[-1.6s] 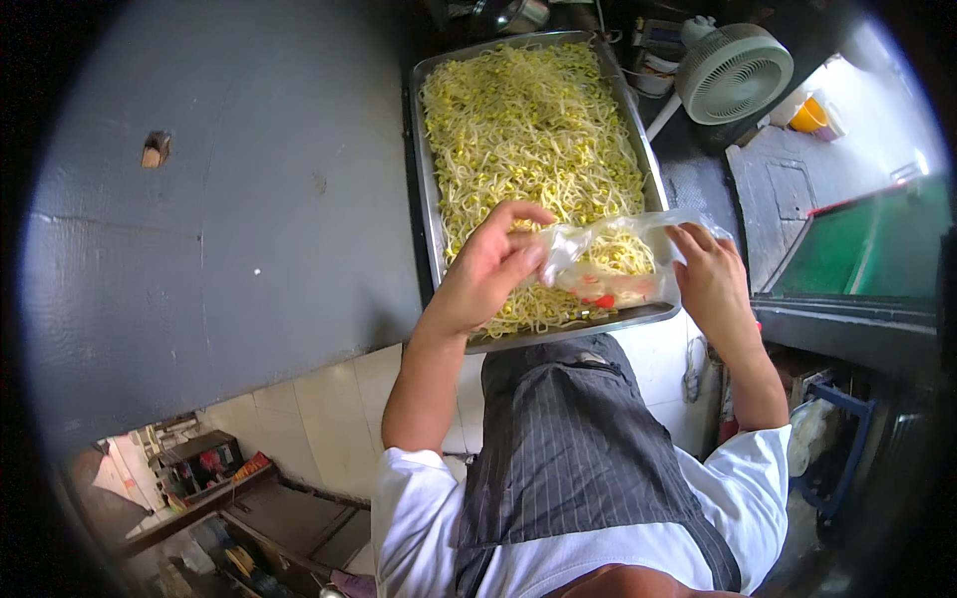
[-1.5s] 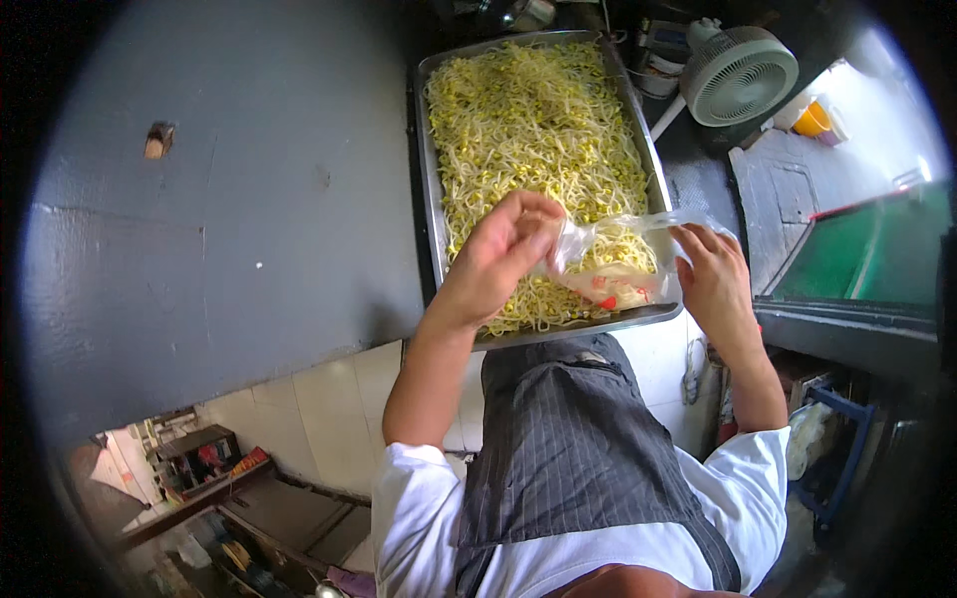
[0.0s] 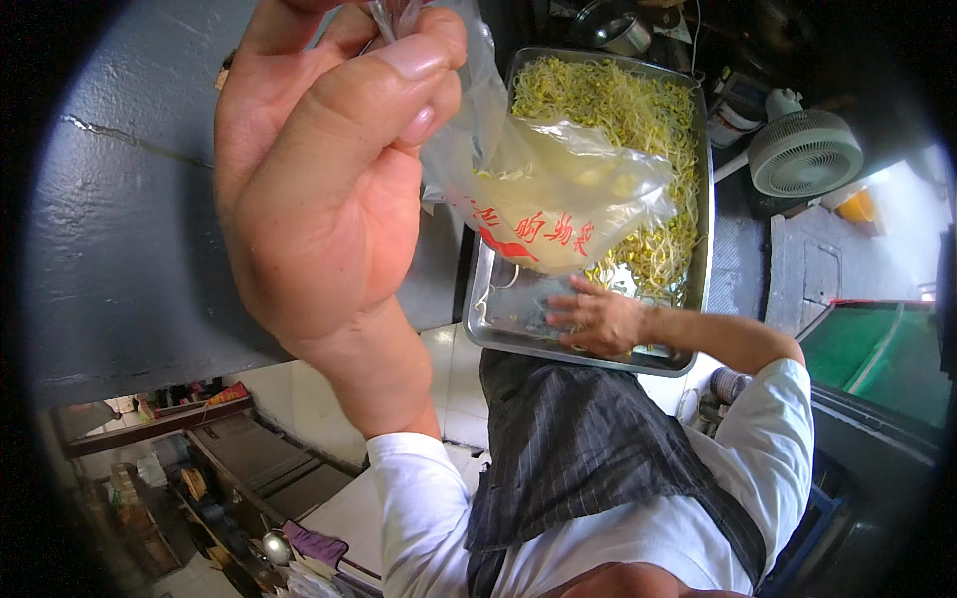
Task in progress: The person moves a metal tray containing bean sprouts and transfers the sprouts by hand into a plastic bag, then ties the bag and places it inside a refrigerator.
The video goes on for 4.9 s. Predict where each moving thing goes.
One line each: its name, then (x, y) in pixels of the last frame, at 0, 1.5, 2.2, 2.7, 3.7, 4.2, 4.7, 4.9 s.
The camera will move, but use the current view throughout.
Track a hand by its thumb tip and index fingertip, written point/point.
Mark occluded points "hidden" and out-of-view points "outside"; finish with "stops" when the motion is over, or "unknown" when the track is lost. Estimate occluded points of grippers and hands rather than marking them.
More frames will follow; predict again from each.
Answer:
clear plastic bag with red print: (546, 187) (559, 298) (553, 307) (534, 320) (528, 291) (569, 290) (559, 298) (552, 283)
handful of bean sprouts: hidden (575, 166) (562, 115) (550, 226) (527, 283) hidden hidden hidden
left hand: (354, 96)/outside (513, 366)/(527, 370) (473, 297)/(466, 235) (483, 253)/(469, 196) (466, 294)/(489, 249) (463, 300)/(483, 267) (447, 343)/(460, 334) (444, 341)/(460, 336)
right hand: (586, 347)/(565, 340) (573, 174)/(550, 145) (570, 130)/(581, 81) (544, 221)/(559, 161) (599, 270)/(599, 226) (698, 246)/(692, 238) (671, 247)/(695, 203) (632, 229)/(645, 171)

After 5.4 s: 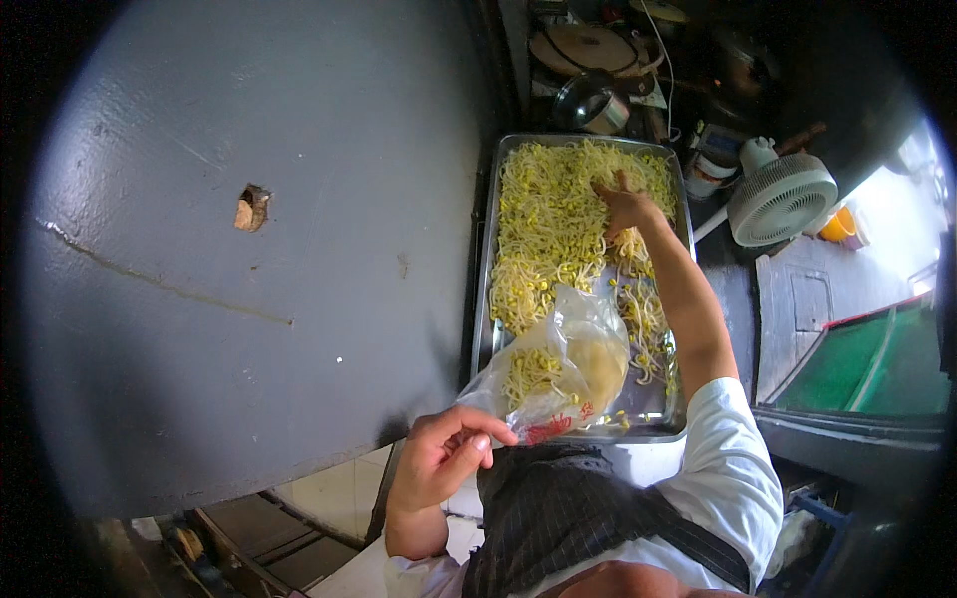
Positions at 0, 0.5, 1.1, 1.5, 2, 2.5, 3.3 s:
clear plastic bag with red print: (553, 371) (557, 381) (539, 384) (520, 436) (543, 402) (550, 372) (573, 358)
handful of bean sprouts: (616, 209) (620, 198) (665, 268) (543, 373) (546, 328) hidden hidden
left hand: (485, 437)/(499, 434) (484, 400)/(501, 383) (480, 369)/(461, 305) (482, 380)/(490, 311) (496, 376)/(496, 290) (446, 344)/(444, 294) (429, 323)/(410, 301)
right hand: (614, 239)/(591, 185) (627, 211)/(629, 167) (680, 282)/(673, 204) (527, 356)/(525, 348) (536, 340)/(538, 311) (600, 351)/(571, 287) (683, 280)/(686, 279)

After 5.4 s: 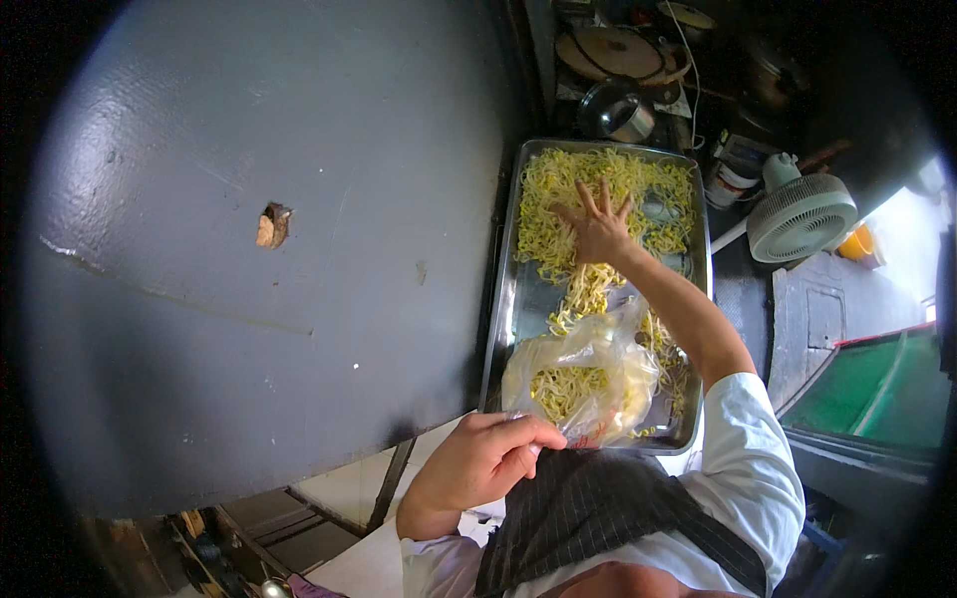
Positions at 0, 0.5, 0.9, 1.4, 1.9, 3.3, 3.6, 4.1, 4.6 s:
clear plastic bag with red print: (580, 383) (607, 387) (584, 395) (581, 425) (575, 417) (622, 381) (606, 370) (618, 389) (616, 400)
handful of bean sprouts: (586, 224) (586, 213) (626, 208) (561, 381) (567, 384) hidden hidden hidden hidden
left hand: (530, 443)/(551, 440) (560, 389)/(576, 390) (506, 381)/(517, 370) (503, 383)/(503, 313) (505, 418)/(518, 339) (591, 379)/(620, 363) (582, 413)/(603, 401) (593, 411)/(614, 374) (503, 388)/(516, 385)
right hand: (575, 253)/(558, 207) (598, 226)/(594, 183) (631, 227)/(630, 164) (562, 402)/(558, 336) (571, 385)/(555, 336) (702, 431)/(704, 419) (699, 434)/(705, 422) (687, 442)/(697, 409) (717, 381)/(722, 372)

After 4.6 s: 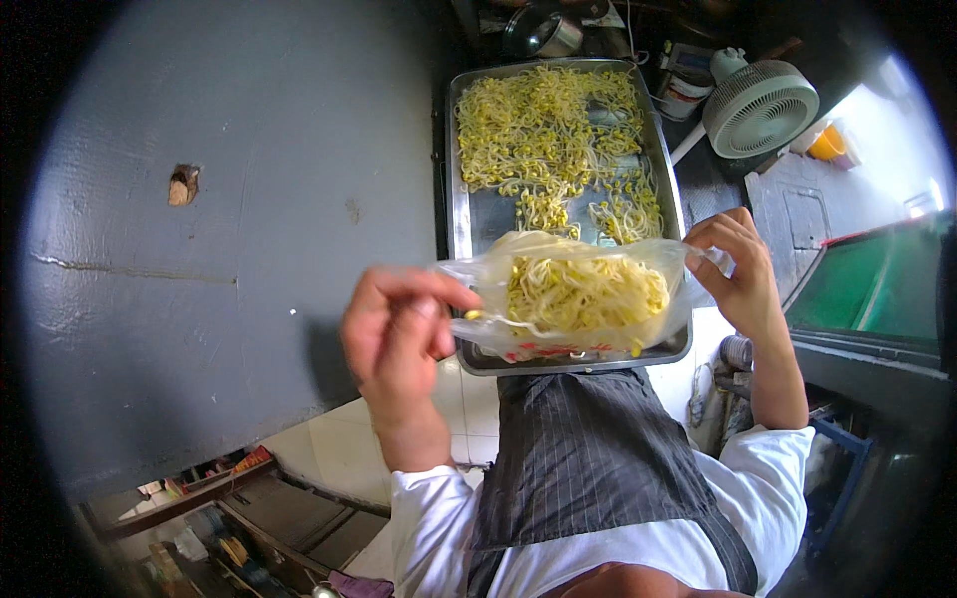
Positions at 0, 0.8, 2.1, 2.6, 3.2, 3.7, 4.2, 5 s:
clear plastic bag with red print: (576, 298) (539, 287) (528, 258) (523, 260) (530, 278) (517, 300) (508, 332) (525, 295)
handful of bean sprouts: hidden hidden (509, 135) (543, 149) (538, 110) (535, 123) (505, 305) hidden
left hand: (439, 304)/(451, 297) (422, 357)/(429, 355) (438, 358)/(444, 350) (445, 362)/(449, 358) (464, 323)/(471, 320) (431, 320)/(426, 289) (436, 327)/(401, 255) (443, 330)/(445, 287)
right hand: (693, 264)/(696, 254) (652, 240)/(660, 197) (480, 129)/(473, 103) (560, 170)/(520, 132) (558, 110)/(538, 63) (551, 157)/(506, 54) (524, 310)/(474, 258) (599, 240)/(569, 221)

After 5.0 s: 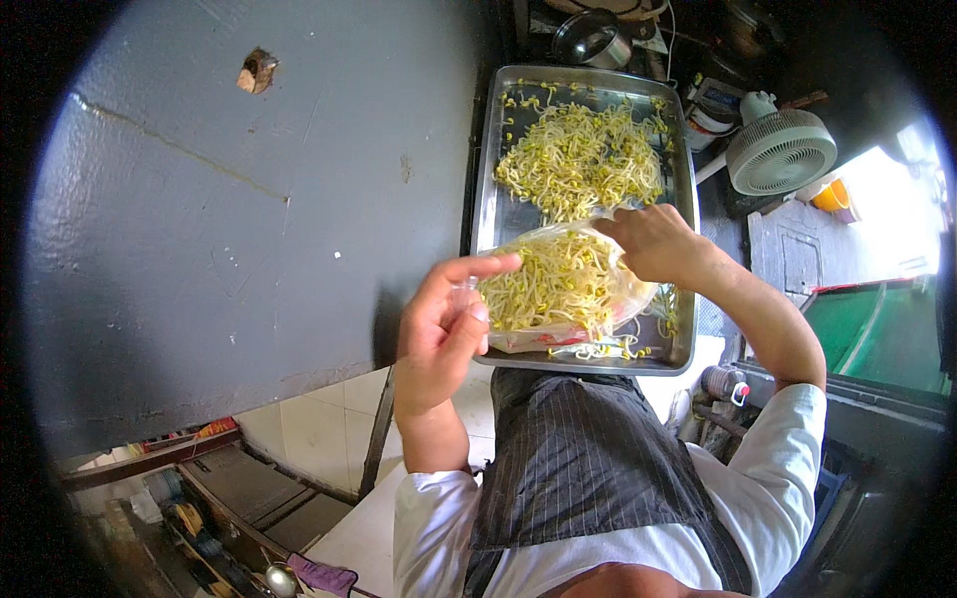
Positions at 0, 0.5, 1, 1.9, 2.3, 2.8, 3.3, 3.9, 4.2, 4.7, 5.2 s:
clear plastic bag with red print: (561, 286) (575, 286) (596, 277) (574, 283) (576, 262) (580, 266) (585, 297) (546, 311) (556, 304) (573, 288) (579, 254)
handful of bean sprouts: hidden hidden hidden (558, 159) (540, 179) (581, 201) (605, 116) (519, 289) (533, 288) hidden hidden
left hand: (487, 305)/(497, 261) (582, 307)/(599, 283) (483, 261)/(474, 225) (459, 325)/(462, 324) (475, 335)/(481, 328) (479, 330)/(483, 327) (484, 299)/(487, 265) (471, 301)/(448, 222) (477, 303)/(460, 230) (471, 312)/(482, 275) (477, 319)/(485, 298)
right hand: (629, 247)/(602, 225) (655, 306)/(676, 290) (717, 263)/(719, 226) (574, 153)/(584, 128) (539, 193)/(511, 159) (594, 205)/(565, 183) (614, 137)/(592, 94) (563, 308)/(517, 285) (581, 317)/(535, 280) (610, 226)/(596, 204) (624, 123)/(639, 106)

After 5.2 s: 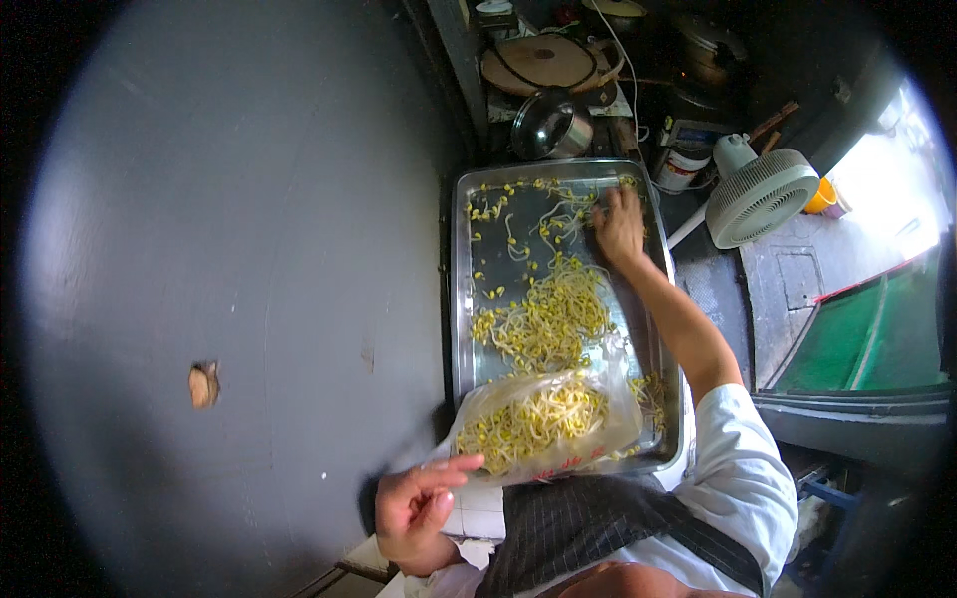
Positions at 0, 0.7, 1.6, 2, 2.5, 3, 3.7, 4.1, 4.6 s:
clear plastic bag with red print: (543, 422) (543, 397) (543, 410) (540, 417) (541, 432) (549, 446) (524, 471) (526, 458) (568, 425)
handful of bean sprouts: (547, 317) (547, 317) (555, 313) (578, 320) (581, 312) (587, 266) (495, 443) hidden hidden
left hand: (454, 491)/(458, 475) (466, 487)/(466, 482) (461, 498)/(474, 490) (464, 499)/(477, 491) (463, 499)/(474, 487) (470, 474)/(473, 449) (452, 455)/(415, 396) (470, 460)/(473, 431) (509, 436)/(509, 423)
right hand: (598, 213)/(611, 192) (545, 198)/(556, 177) (500, 349)/(481, 330) (553, 321)/(542, 301) (562, 338)/(551, 304) (598, 261)/(593, 229) (521, 446)/(481, 448) (583, 389)/(563, 361) (661, 367)/(642, 354)

